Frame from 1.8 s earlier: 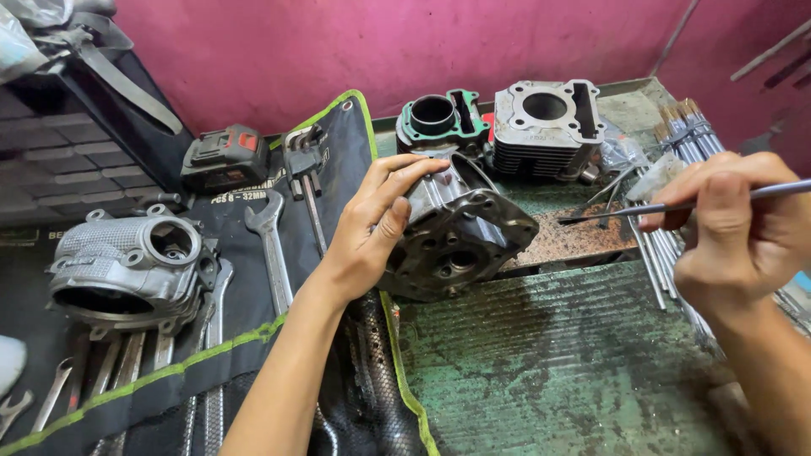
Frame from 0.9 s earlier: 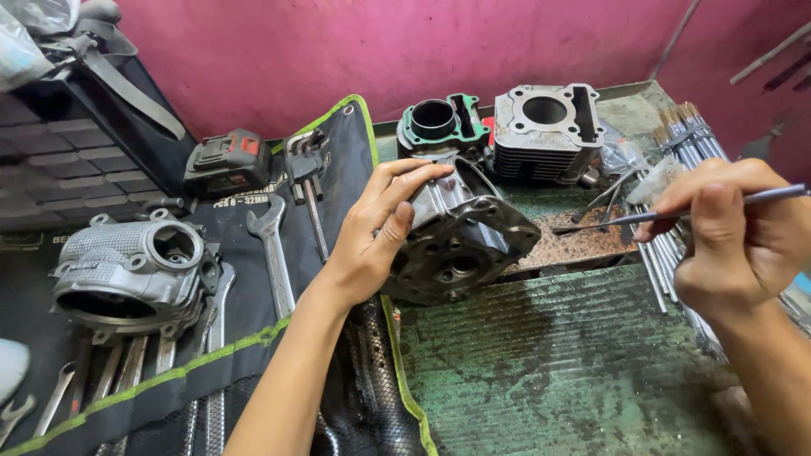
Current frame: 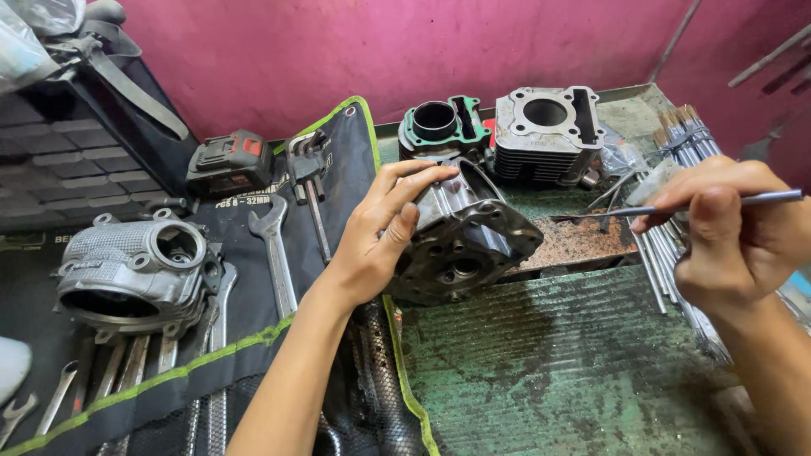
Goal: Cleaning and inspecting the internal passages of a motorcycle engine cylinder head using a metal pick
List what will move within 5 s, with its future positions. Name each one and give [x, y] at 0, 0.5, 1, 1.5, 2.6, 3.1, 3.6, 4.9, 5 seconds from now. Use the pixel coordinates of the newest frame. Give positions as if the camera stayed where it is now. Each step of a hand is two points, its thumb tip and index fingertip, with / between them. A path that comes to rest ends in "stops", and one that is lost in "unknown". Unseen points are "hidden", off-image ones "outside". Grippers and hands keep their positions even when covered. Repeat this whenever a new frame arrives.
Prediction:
dark metal cylinder head: [460, 236] [461, 235] [466, 234] [467, 237] [470, 236] [475, 235] stops
thin gray-handled brush pick: [677, 208] [678, 215] [683, 203] [624, 188] [602, 196] [616, 208] [604, 211] [606, 219] [605, 218]
left hand: [411, 208]/[451, 174] [414, 205]/[453, 173] [425, 211]/[455, 173] [436, 215]/[465, 179] [440, 210]/[470, 176] [433, 201]/[466, 179] [435, 201]/[466, 178] [441, 205]/[473, 181] [440, 206]/[472, 180]
right hand: [714, 190]/[683, 201] [743, 192]/[697, 210] [776, 179]/[718, 197] [649, 148]/[623, 173] [618, 170]/[603, 190] [632, 201]/[609, 205] [611, 208]/[595, 212] [626, 198]/[592, 224] [625, 197]/[593, 223]

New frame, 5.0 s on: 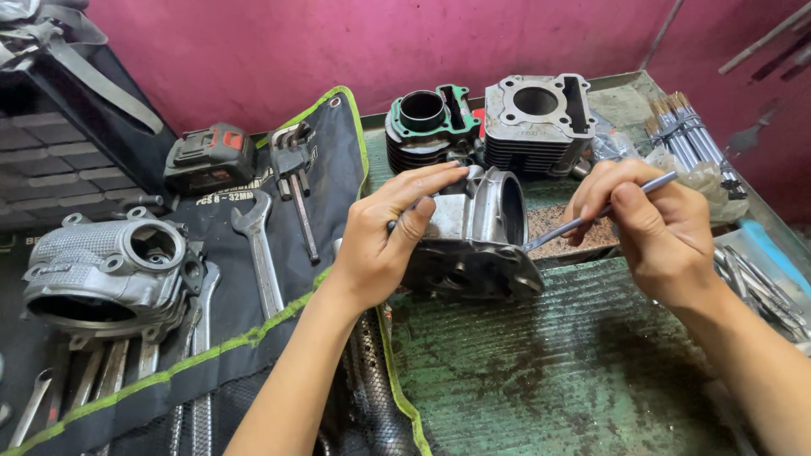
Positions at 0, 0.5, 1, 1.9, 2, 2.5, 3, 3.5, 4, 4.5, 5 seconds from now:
thin gray-handled brush pick: [599, 213] [590, 202] [581, 194] [594, 193] [593, 196] [590, 195] [602, 189] [609, 185] [618, 187] [586, 232] [588, 233]
right hand: [621, 191]/[588, 218] [609, 169]/[595, 195] [594, 162]/[585, 188] [613, 169]/[599, 187] [616, 169]/[600, 191] [609, 172]/[592, 191] [625, 165]/[610, 181] [633, 161]/[614, 178] [648, 174]/[623, 180] [591, 232]/[577, 237] [593, 229]/[574, 236]

